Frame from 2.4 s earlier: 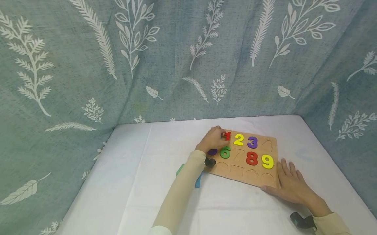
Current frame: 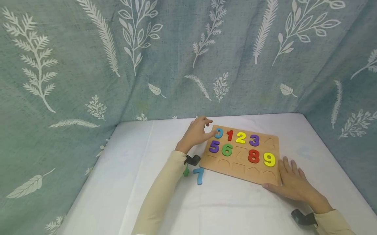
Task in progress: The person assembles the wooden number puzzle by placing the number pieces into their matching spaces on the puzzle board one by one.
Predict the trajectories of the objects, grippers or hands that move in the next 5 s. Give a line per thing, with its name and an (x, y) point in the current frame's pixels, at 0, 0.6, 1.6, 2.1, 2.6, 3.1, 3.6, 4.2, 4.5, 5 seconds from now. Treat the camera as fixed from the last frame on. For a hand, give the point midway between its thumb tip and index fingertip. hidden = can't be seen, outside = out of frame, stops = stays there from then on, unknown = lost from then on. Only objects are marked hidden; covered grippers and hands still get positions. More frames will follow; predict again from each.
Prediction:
blue number 7 piece: (200, 176) (200, 176) (200, 176) (200, 176) (201, 174) (201, 174) (200, 174) (202, 169) (205, 165) (215, 156)
left hand: (208, 127) (188, 138) (180, 159) (190, 171) (192, 174) (191, 176) (190, 176) (192, 170) (195, 165) (205, 157)

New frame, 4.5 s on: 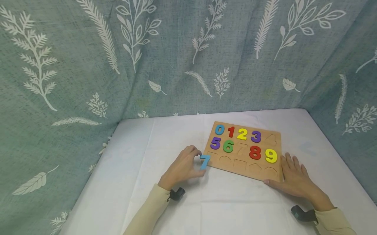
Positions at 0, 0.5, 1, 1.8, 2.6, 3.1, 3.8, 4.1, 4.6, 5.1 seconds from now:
blue number 7 piece: (205, 162) (215, 153) (225, 148) (236, 144) (242, 146) stops
left hand: (195, 163) (205, 154) (216, 148) (226, 145) (231, 147) (232, 148) (233, 149) (233, 149) (233, 148) (220, 137)

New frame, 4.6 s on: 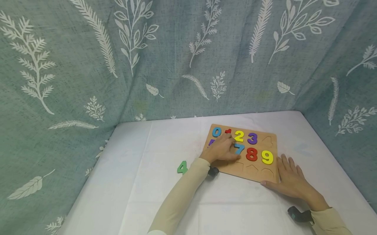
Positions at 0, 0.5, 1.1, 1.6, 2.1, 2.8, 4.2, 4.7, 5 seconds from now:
green number 4 piece: (183, 168) (183, 168) (183, 168) (183, 168) (183, 167) (182, 166) (184, 160) (191, 151) (196, 148)
left hand: (230, 150) (217, 139) (183, 144) (175, 162) (176, 169) (175, 170) (176, 163) (184, 154) (189, 151)

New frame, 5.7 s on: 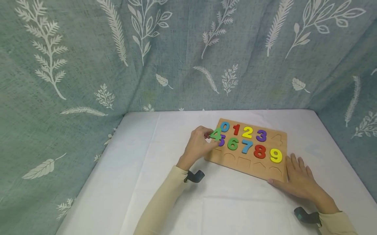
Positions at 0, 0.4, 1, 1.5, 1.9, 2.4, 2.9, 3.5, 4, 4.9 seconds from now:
green number 4 piece: (216, 134) (228, 130) (244, 128) (257, 128) (268, 129) (275, 133) (278, 136) (279, 138) (279, 139) hidden
left hand: (210, 138) (221, 133) (237, 131) (250, 131) (260, 131) (267, 134) (269, 140) (269, 144) (269, 144) unknown

